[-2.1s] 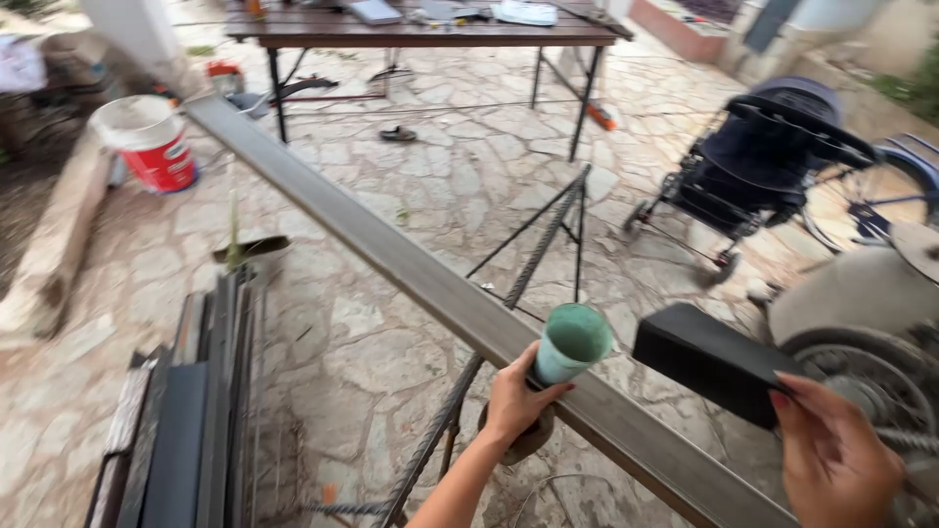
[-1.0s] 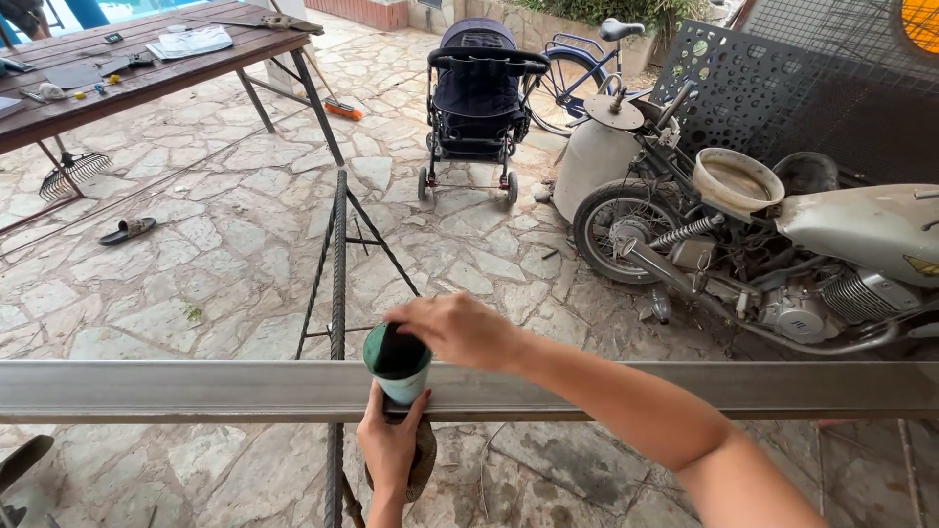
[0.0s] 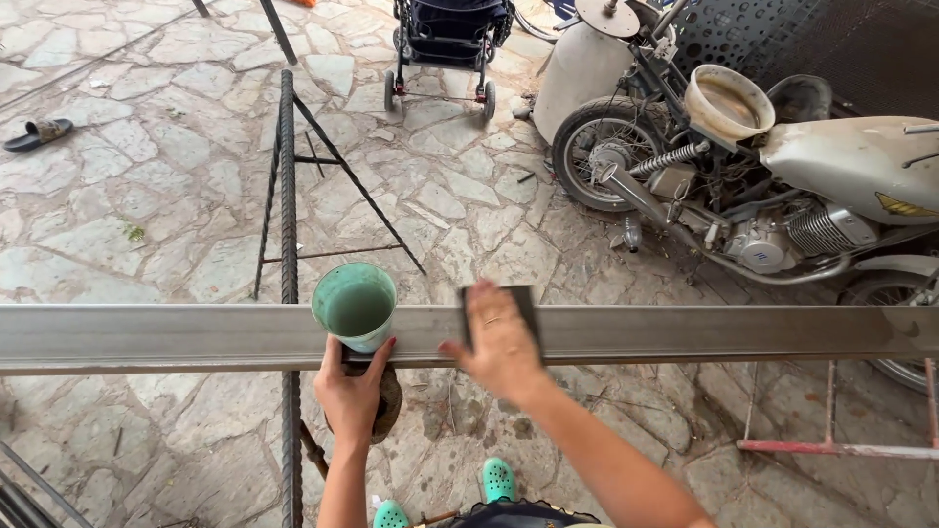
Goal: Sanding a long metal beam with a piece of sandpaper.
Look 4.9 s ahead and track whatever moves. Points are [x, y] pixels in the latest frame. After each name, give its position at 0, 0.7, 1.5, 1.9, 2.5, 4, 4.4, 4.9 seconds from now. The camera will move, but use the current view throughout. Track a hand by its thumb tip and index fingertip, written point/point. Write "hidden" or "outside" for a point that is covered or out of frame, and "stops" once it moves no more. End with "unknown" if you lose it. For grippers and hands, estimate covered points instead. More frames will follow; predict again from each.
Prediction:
dark sandpaper sheet: [500, 323] [540, 319] [534, 326] [536, 312] [522, 353] [526, 346] [530, 340] [535, 372]
brown rag: [379, 403] [382, 399] hidden hidden [373, 462] [460, 336] stops
left hand: [389, 343]/[355, 326] [390, 339]/[347, 314] [349, 476]/[381, 474] [346, 479]/[361, 472] [388, 448]/[383, 449] [449, 288]/[455, 278] [447, 290]/[446, 286] [443, 286]/[443, 281]
right hand: [435, 341]/[476, 284] [473, 347]/[518, 280] [475, 359]/[510, 291] [473, 342]/[510, 280] [475, 398]/[507, 319] [472, 399]/[513, 314] [472, 389]/[512, 307] [473, 413]/[516, 323]

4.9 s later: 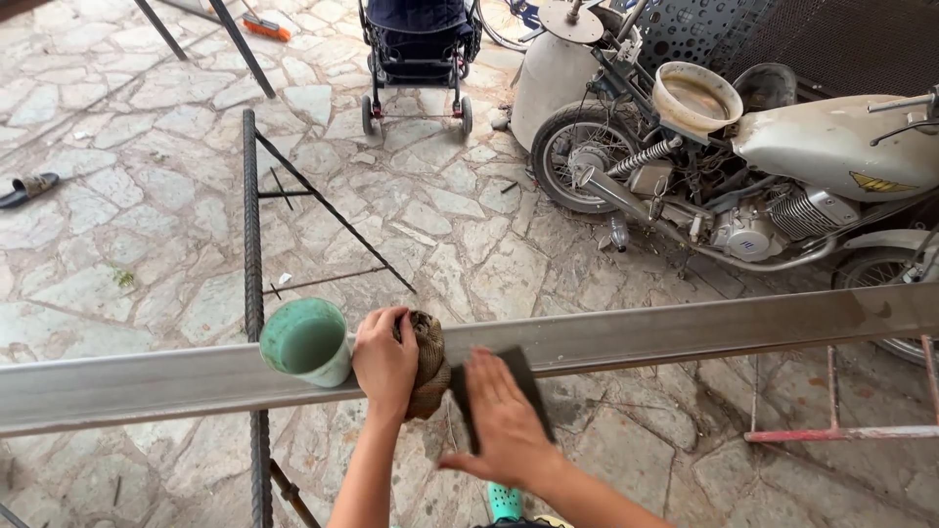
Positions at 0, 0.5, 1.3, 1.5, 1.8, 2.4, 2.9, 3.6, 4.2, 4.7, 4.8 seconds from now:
dark sandpaper sheet: [500, 396] [549, 380] [543, 381] [569, 337] [574, 341] [545, 350] [526, 369] [525, 350] [622, 367] [666, 340] [646, 326]
left hand: [404, 317]/[406, 311] [402, 318]/[405, 314] [401, 320]/[401, 317] [400, 320]/[398, 317] [404, 315]/[401, 316] [423, 328]/[408, 335] [413, 324]/[403, 339] [411, 321]/[403, 332] [403, 324]/[393, 339] stops
right hand: [439, 444]/[479, 348] [484, 431]/[524, 342] [489, 430]/[516, 339] [501, 370]/[543, 301] [532, 378]/[549, 316] [489, 385]/[527, 314] [479, 426]/[493, 334] [473, 385]/[502, 310] [568, 403]/[599, 326] [613, 376]/[638, 302] [594, 360]/[616, 293]

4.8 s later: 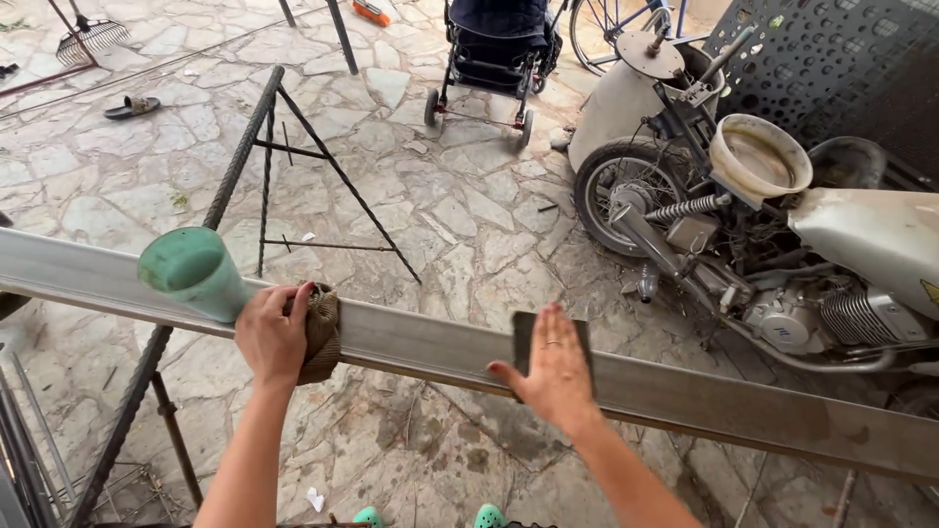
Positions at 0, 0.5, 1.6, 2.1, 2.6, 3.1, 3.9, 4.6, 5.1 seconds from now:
dark sandpaper sheet: [552, 352] [422, 363] [445, 345] [491, 339] [514, 332] [501, 327] [622, 365] [575, 368] [592, 362]
left hand: [308, 285]/[296, 292] [301, 289]/[297, 290] [310, 290]/[305, 296] [336, 303]/[324, 292] [363, 284]/[332, 309] [358, 289]/[327, 312] [353, 289]/[329, 310] [355, 280]/[327, 314] [345, 288]/[341, 297]
right hand: [482, 369]/[537, 311] [367, 409]/[419, 326] [395, 405]/[427, 317] [441, 381]/[472, 301] [455, 359]/[493, 297] [426, 352]/[489, 300] [557, 342]/[634, 333] [490, 356]/[572, 333] [520, 338]/[601, 331]

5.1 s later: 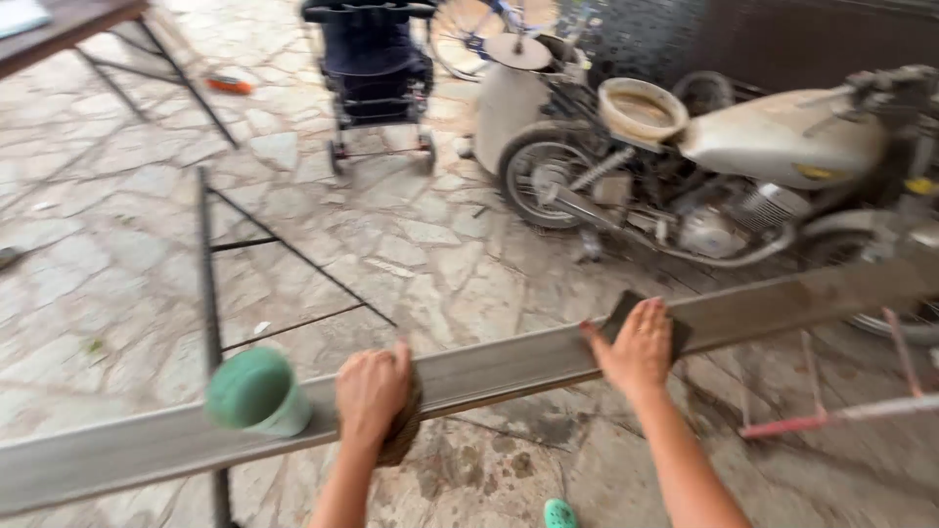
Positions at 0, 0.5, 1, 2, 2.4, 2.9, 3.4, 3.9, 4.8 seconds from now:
dark sandpaper sheet: [643, 329] [570, 341] [511, 366] [515, 365] [565, 344] [583, 343] [599, 336] [618, 340] [678, 311]
left hand: [402, 354]/[400, 364] [408, 341]/[398, 382] [410, 338]/[398, 376] [408, 337]/[394, 377] [407, 338]/[394, 375] [406, 337]/[393, 377] [404, 341]/[394, 382] [407, 346]/[395, 373] [408, 343]/[392, 391]
right hand: [575, 333]/[635, 300] [514, 365]/[561, 320] [464, 408]/[501, 342] [469, 406]/[509, 339] [504, 372]/[553, 318] [523, 369]/[569, 318] [535, 362]/[581, 312] [556, 367]/[606, 319] [605, 316]/[659, 283]

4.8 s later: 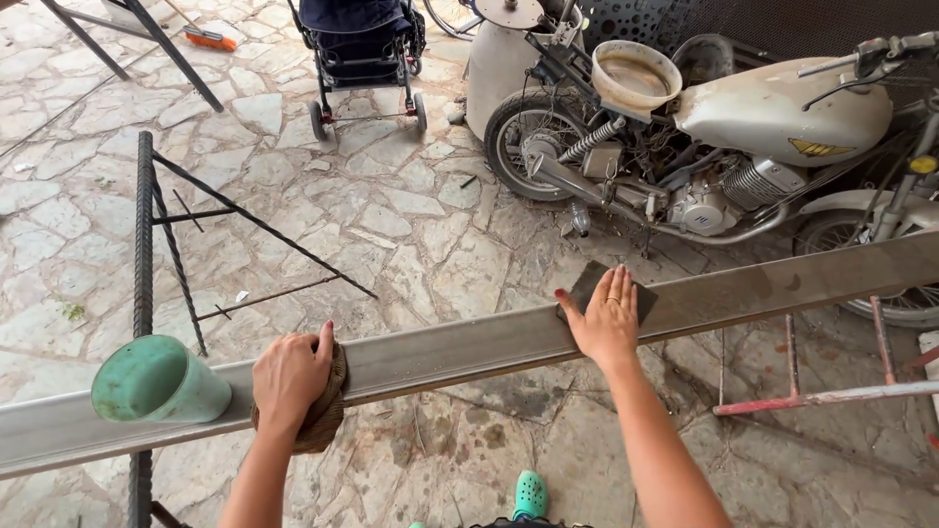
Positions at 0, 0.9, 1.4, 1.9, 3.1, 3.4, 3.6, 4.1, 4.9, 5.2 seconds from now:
dark sandpaper sheet: [610, 299] [647, 336] [571, 338] [499, 352] [510, 337] [465, 356] [438, 364] [584, 317] [486, 370] [583, 324]
right hand: [535, 303]/[595, 269] [566, 351]/[634, 311] [504, 366]/[568, 315] [445, 411]/[487, 335] [457, 402]/[477, 323] [431, 437]/[438, 341] [402, 459]/[407, 350] [517, 329]/[573, 287] [449, 425]/[475, 340] [534, 341]/[579, 302]

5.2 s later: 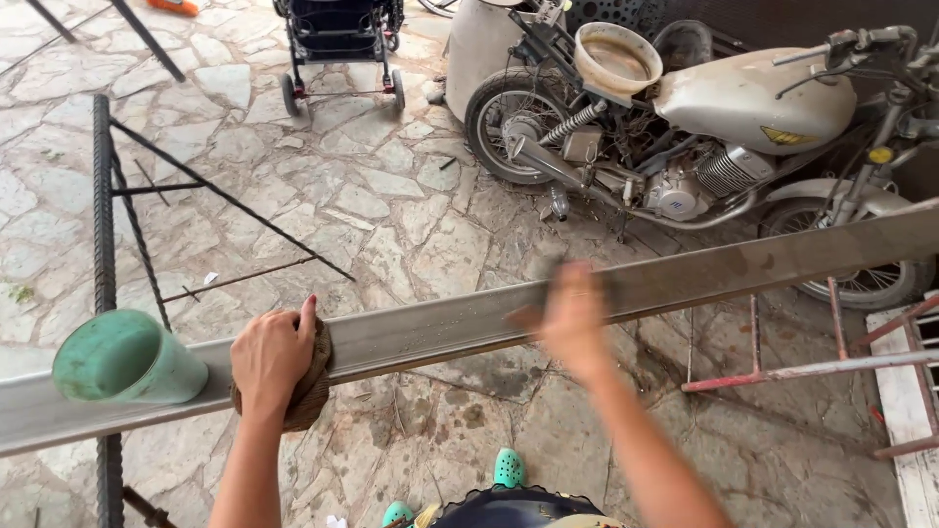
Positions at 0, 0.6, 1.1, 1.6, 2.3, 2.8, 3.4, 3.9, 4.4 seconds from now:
dark sandpaper sheet: [572, 295] [528, 318] [530, 301] [523, 312] [612, 299] [625, 296] [622, 273] [579, 296] [532, 307]
right hand: [524, 312]/[568, 273] [455, 349]/[508, 285] [465, 341]/[519, 268] [464, 357]/[515, 281] [543, 317]/[600, 265] [552, 308]/[612, 262] [545, 283]/[607, 242] [499, 335]/[558, 270] [463, 344]/[522, 277]

